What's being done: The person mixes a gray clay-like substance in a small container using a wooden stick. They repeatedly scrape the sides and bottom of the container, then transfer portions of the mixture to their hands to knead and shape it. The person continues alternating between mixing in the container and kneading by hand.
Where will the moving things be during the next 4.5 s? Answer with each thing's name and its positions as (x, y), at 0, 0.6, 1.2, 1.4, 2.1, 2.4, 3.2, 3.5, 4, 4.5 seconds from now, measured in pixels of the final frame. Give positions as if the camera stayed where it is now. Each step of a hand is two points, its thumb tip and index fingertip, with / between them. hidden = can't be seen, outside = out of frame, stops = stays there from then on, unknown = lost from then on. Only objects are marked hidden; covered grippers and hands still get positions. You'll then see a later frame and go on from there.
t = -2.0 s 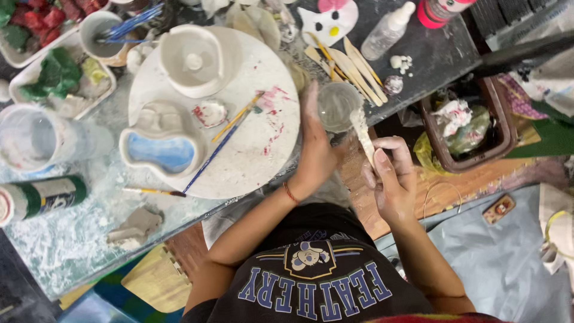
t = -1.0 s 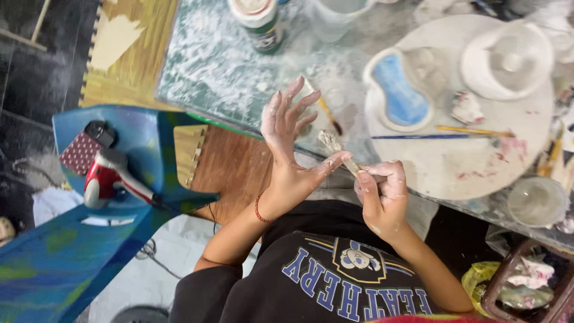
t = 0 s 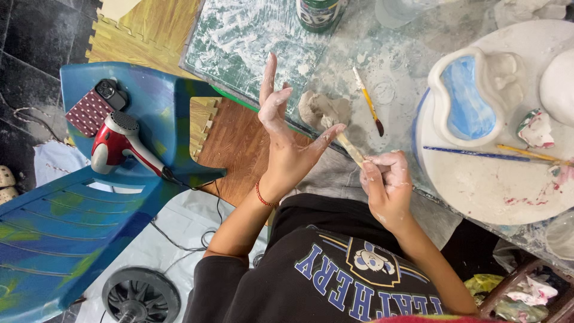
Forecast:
wooden mixing stick: (351, 148) (365, 143) (360, 145) (363, 145) (364, 155) (361, 161) (369, 151) (368, 156) (379, 156) (368, 153)
left hand: (343, 127)/(292, 93) (338, 111)/(306, 66) (342, 115)/(319, 61) (348, 128)/(321, 64) (374, 161)/(334, 92) (355, 145)/(304, 83) (373, 158)/(318, 106) (368, 151)/(317, 101) (312, 107)/(307, 92) (324, 130)/(322, 121)
right hand: (367, 166)/(374, 163) (379, 162)/(386, 159) (376, 164)/(383, 160) (379, 164)/(386, 161) (383, 166)/(378, 168) (379, 171)/(378, 174) (377, 174)/(388, 169) (378, 176)/(391, 173) (389, 177)/(401, 173) (381, 173)/(393, 170)

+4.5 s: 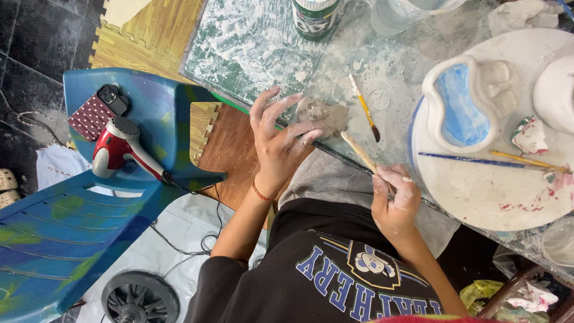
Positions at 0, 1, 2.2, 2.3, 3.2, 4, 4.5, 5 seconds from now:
wooden mixing stick: (362, 155) (360, 159) (368, 158) (366, 161) (379, 161) (372, 167) (553, 261) outside
left hand: (318, 132)/(316, 124) (332, 134)/(297, 102) (380, 164)/(342, 101) (376, 164)/(336, 100) (332, 143)/(304, 82) (331, 135)/(288, 70) (474, 265)/(521, 233) (550, 287)/outside
right hand: (375, 174)/(387, 172) (372, 177)/(383, 174) (378, 184)/(387, 171) (377, 185)/(386, 173) (389, 182)/(399, 169) (385, 190)/(393, 177) (565, 302)/(568, 297) outside

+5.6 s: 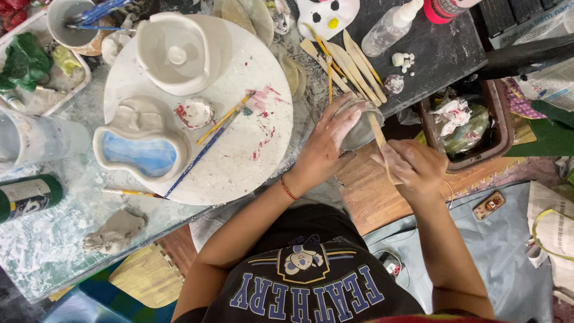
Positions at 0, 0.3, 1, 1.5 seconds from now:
left hand: (350, 149)/(366, 108) (356, 147)/(360, 98) (358, 154)/(362, 102) (352, 144)/(362, 97)
right hand: (373, 153)/(383, 147) (378, 156)/(387, 154) (375, 157)/(384, 157) (386, 154)/(384, 159)

